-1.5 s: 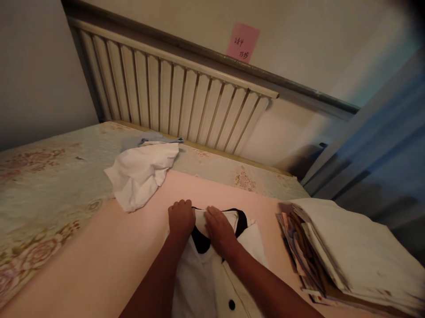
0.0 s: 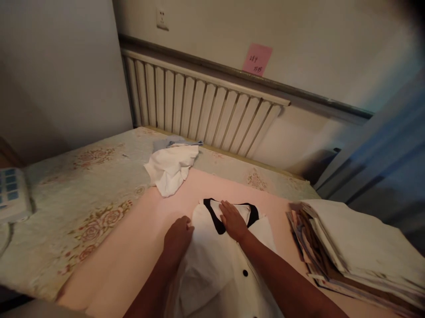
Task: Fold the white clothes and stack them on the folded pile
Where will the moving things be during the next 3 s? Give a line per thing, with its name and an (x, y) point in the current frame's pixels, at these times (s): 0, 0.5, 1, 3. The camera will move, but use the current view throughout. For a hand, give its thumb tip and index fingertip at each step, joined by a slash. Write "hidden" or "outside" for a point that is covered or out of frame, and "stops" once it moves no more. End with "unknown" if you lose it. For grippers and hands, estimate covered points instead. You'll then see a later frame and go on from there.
white shirt with black collar and buttons: (227, 269) (231, 278) (234, 281) (242, 313)
left hand: (190, 227)/(190, 225) (198, 233)/(202, 219) (194, 228)/(196, 220) outside
right hand: (223, 215)/(219, 205) (209, 234)/(202, 220) (220, 240)/(215, 229) (227, 265)/(226, 255)

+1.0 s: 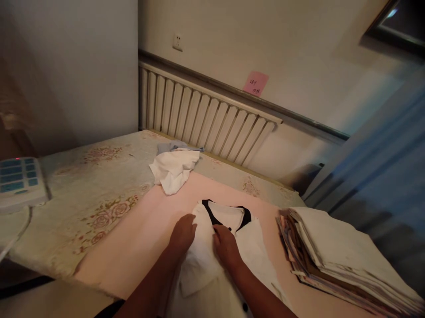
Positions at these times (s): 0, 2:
white shirt with black collar and buttons: (227, 272) (233, 298)
left hand: (193, 225)/(195, 217) outside/(150, 317)
right hand: (217, 235)/(213, 226) (222, 256)/(221, 249)

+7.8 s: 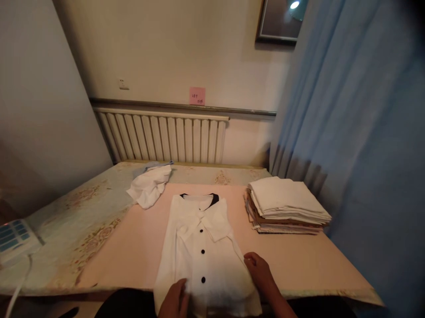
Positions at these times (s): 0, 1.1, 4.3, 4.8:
left hand: (184, 293)/(184, 281) (211, 248)/(210, 243) unknown
right hand: (248, 260)/(245, 261) (250, 261)/(245, 261) (217, 209)/(215, 207) (208, 217)/(208, 210)

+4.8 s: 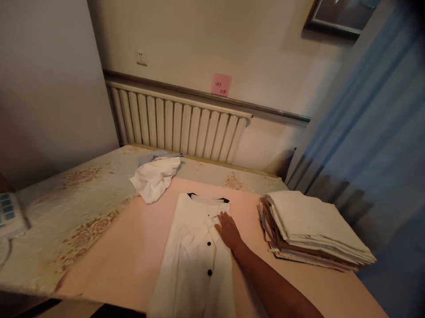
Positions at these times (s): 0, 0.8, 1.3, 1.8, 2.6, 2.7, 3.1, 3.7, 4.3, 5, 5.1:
white shirt with black collar and buttons: (201, 259) (202, 264) (200, 261) (198, 266) stops
right hand: (218, 225)/(218, 217) (227, 207)/(225, 208) (223, 216)/(220, 206) (212, 266)/(212, 246) unknown

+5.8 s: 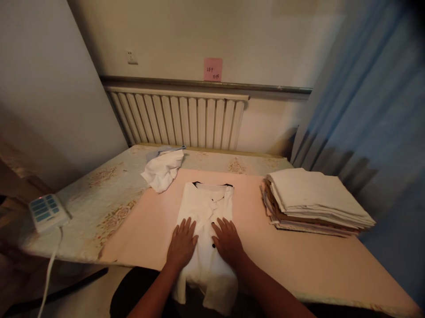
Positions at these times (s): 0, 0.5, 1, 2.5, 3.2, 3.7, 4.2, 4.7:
right hand: (215, 236)/(213, 225) (216, 236)/(213, 225) (215, 238)/(214, 224) (221, 265)/(215, 249) (220, 264)/(215, 250) (218, 264)/(215, 250) (223, 262)/(219, 248) (233, 246)/(229, 240)

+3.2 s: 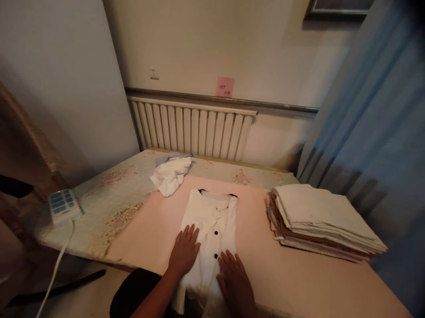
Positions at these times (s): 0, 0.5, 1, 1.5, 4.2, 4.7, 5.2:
left hand: (198, 243)/(199, 229) (197, 243)/(198, 229) (188, 260)/(188, 246) (182, 288)/(181, 280) unknown
right hand: (221, 275)/(217, 259) (220, 274)/(217, 259) (225, 273)/(222, 258) (236, 257)/(232, 250) unknown

